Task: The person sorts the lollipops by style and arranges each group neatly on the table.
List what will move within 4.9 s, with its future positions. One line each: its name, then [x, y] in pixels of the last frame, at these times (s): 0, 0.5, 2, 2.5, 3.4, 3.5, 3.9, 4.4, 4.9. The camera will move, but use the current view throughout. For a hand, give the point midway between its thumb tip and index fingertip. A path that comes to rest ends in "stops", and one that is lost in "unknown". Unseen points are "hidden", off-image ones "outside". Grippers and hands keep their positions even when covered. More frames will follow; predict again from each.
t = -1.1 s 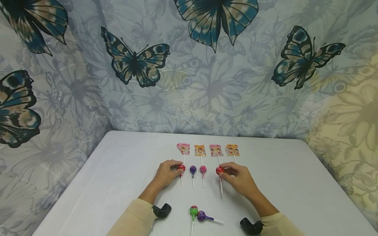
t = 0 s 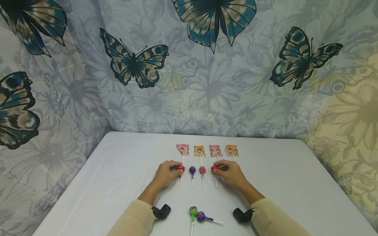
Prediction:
right hand: [218, 169] [219, 170] [225, 173] [224, 183] [209, 205] [208, 208] [205, 220] stops

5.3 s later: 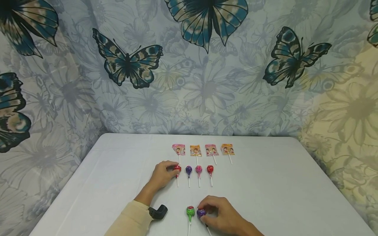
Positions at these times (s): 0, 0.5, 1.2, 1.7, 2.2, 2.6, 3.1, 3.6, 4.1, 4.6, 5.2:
purple round lollipop: [202, 214] [202, 211] [207, 202] [216, 191] [223, 175] [224, 169] [223, 168] stops
right hand: [204, 216] [204, 211] [210, 203] [219, 192] [226, 176] [228, 168] stops

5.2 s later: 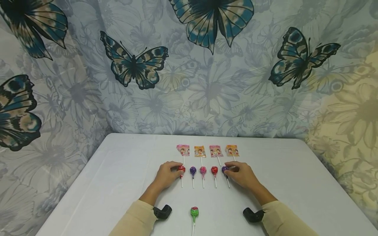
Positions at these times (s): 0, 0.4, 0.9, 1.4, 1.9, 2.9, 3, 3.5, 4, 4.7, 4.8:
right hand: [231, 169] [235, 168] [237, 170] [229, 178] [213, 189] [199, 205] [199, 207] [197, 211] [197, 212] [200, 207] [201, 207]

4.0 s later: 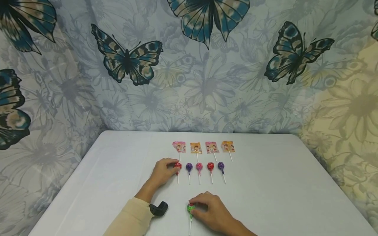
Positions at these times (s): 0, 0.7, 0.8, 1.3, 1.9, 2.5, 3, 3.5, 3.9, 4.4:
green round lollipop: [191, 209] [194, 205] [194, 204] [200, 195] [217, 181] [232, 165] stops
right hand: [193, 208] [197, 204] [197, 203] [204, 195] [222, 180] [236, 163] stops

